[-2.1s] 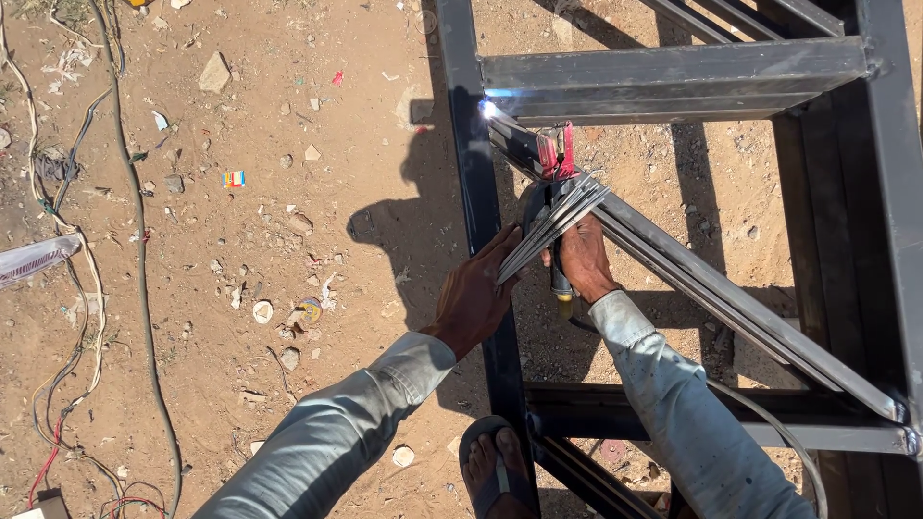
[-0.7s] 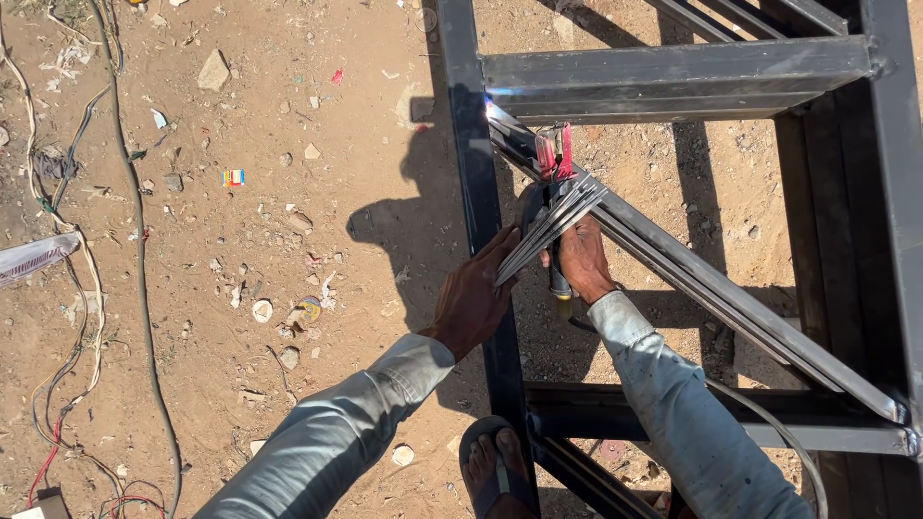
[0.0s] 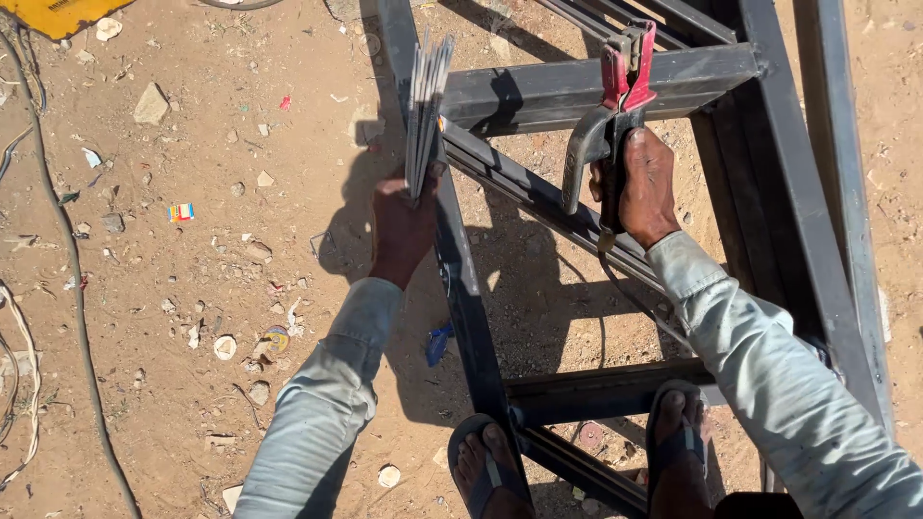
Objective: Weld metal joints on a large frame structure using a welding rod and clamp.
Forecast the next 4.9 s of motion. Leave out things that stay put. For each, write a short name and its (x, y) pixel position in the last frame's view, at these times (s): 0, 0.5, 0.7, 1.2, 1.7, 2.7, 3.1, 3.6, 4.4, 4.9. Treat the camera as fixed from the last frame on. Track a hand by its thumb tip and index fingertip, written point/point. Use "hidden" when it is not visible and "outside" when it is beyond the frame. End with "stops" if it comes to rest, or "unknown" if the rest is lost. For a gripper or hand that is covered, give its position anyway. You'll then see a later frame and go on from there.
red and black electrode holder with clamped rod: (617, 127) (792, 96) (816, 119) (910, 195) (872, 230) (790, 269) (765, 286) (745, 272) (725, 255) (712, 253)
bundle of grey welding rods: (421, 137) (279, 129) (239, 127) (230, 185) (529, 255) (771, 316) (745, 342) (730, 339) (723, 333) (720, 329)
left hand: (436, 177)/(435, 192) (303, 145)/(310, 142) (268, 135)/(275, 141) (267, 218)/(273, 196) (496, 305)/(516, 256) (744, 343)/(759, 292) (727, 358)/(740, 318) (715, 352)/(720, 302) (695, 346)/(706, 293) (690, 345)/(700, 292)
right hand: (638, 129)/(600, 124) (784, 126)/(828, 96) (816, 143)/(853, 110) (917, 215)/(920, 217) (920, 235)/(833, 239) (798, 295)/(758, 302) (780, 303)/(790, 271) (761, 279)/(732, 282) (741, 259)/(714, 271) (731, 260)/(717, 261)

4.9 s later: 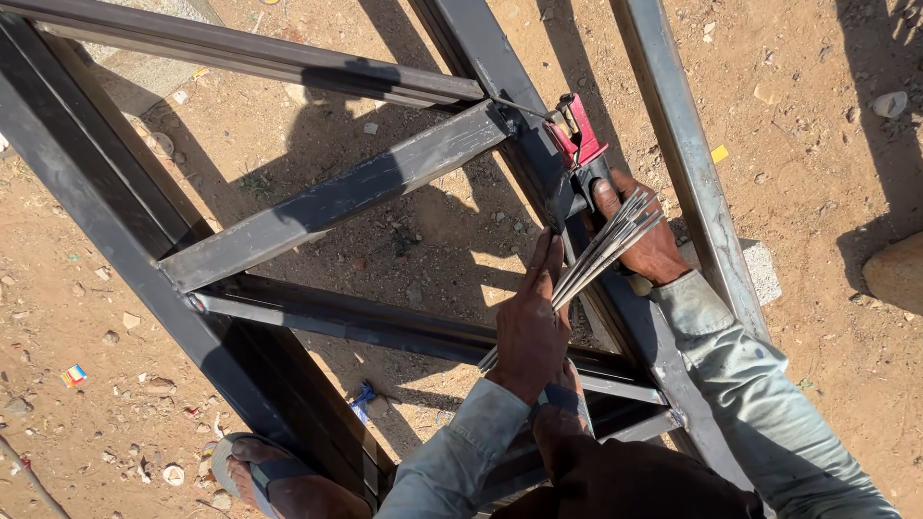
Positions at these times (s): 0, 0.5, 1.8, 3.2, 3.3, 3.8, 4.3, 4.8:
right hand: (596, 185)/(607, 179) (599, 185)/(588, 191) (591, 188)/(594, 202) stops

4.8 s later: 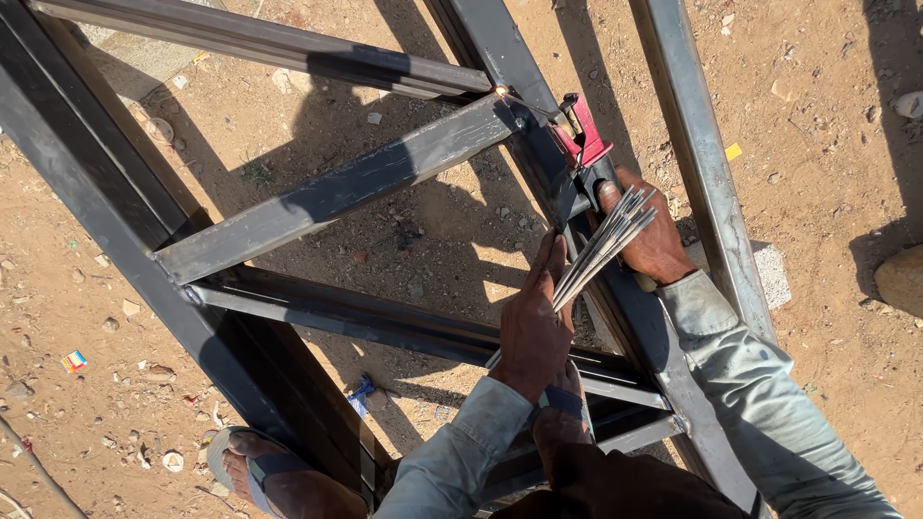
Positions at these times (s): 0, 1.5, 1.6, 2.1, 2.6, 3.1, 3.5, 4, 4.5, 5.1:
bundle of grey welding rods: (586, 267) (586, 265) (586, 264) (584, 267) (585, 265) (584, 265) (584, 280) (581, 286) stops
left hand: (569, 285)/(555, 237) (571, 282)/(555, 237) (570, 282)/(555, 237) (569, 281)/(555, 235) (566, 284)/(556, 236) (563, 288)/(555, 235) (563, 296)/(557, 237) (555, 311)/(554, 234) (547, 299)/(557, 235) (549, 303)/(555, 233)
right hand: (602, 183)/(606, 202) (601, 182)/(602, 195) (601, 181)/(600, 197) (599, 183)/(596, 192) (599, 181)/(601, 199) (603, 188)/(622, 177) (600, 186)/(591, 201) stops

